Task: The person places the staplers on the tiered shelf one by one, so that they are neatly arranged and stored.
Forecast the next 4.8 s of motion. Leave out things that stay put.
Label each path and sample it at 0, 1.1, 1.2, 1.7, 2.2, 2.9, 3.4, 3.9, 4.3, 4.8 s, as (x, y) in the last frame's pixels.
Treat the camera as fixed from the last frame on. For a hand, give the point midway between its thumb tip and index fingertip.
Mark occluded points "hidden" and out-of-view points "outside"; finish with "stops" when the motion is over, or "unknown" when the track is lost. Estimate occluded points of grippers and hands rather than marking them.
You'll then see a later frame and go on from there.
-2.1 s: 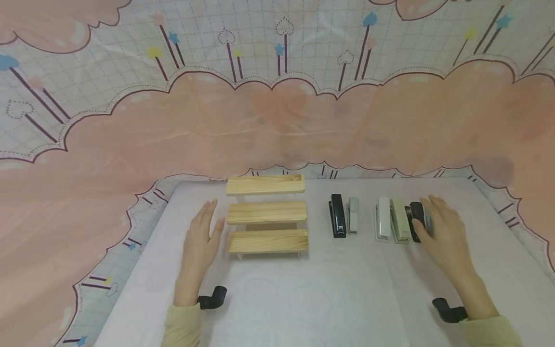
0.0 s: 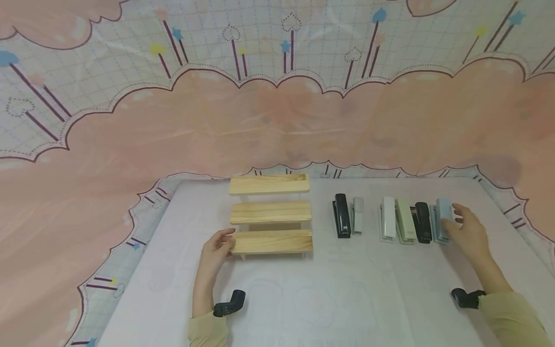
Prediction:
light blue stapler: (443, 220) (443, 220) (443, 220) (442, 221) (445, 217) (439, 204) (425, 195) (407, 190) (386, 184) (364, 178)
right hand: (444, 211) (442, 213) (442, 213) (442, 214) (444, 211) (438, 198) (424, 189) (405, 181) (384, 175) (361, 171)

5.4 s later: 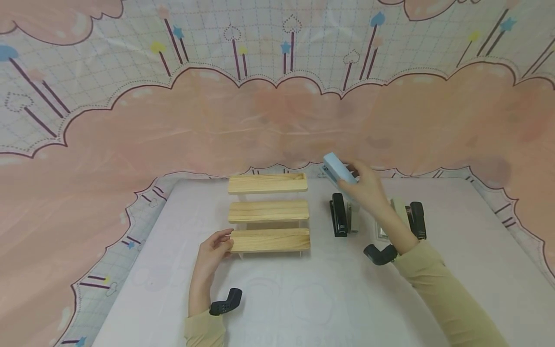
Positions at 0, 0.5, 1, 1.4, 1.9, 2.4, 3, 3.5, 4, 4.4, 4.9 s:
light blue stapler: (340, 173) (317, 169) (294, 164) (275, 163) (257, 163) (241, 168) (239, 175) stops
right hand: (335, 170) (313, 166) (292, 163) (272, 161) (254, 159) (238, 163) (232, 169) (233, 170) (236, 164) (242, 163) (265, 175)

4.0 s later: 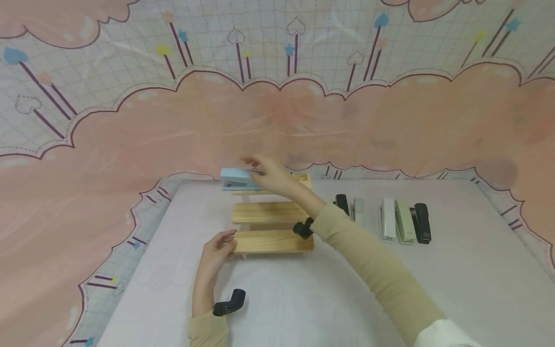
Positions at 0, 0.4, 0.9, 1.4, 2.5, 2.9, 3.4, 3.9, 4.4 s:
right hand: (240, 166) (247, 165) (270, 177) (297, 195) (373, 200) (396, 200) (422, 206) (426, 211) (423, 216)

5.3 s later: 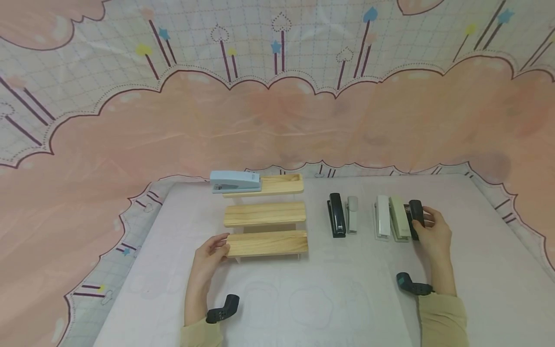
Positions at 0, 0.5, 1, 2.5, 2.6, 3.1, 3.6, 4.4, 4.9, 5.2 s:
black stapler: (415, 219) (416, 220) (420, 217) (400, 199) (397, 197) (379, 189) (359, 182) (324, 176) (307, 175) (298, 177)
right hand: (415, 213) (417, 214) (421, 213) (403, 194) (398, 193) (380, 184) (359, 178) (324, 170) (306, 169) (296, 169)

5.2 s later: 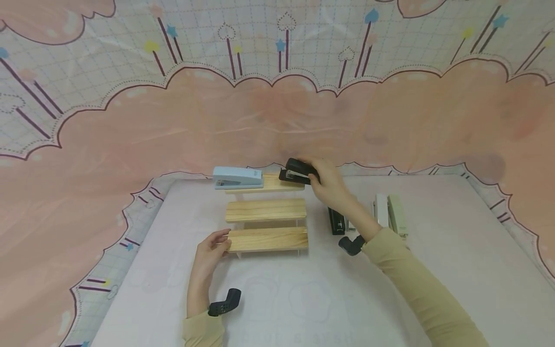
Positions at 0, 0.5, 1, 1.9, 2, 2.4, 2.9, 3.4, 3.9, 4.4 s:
black stapler: (300, 173) (290, 174) stops
right hand: (298, 166) (288, 167) (282, 167) (280, 168) (281, 168) (289, 165) (312, 173) (333, 187) (356, 195) (378, 198)

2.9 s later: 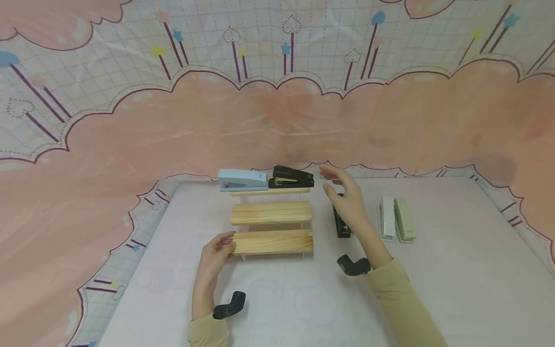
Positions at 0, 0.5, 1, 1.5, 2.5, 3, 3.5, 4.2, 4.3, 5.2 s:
right hand: (317, 176) (338, 191) (361, 199) (384, 203) (407, 209) (404, 213) (401, 212) (402, 214) (403, 214) (408, 211)

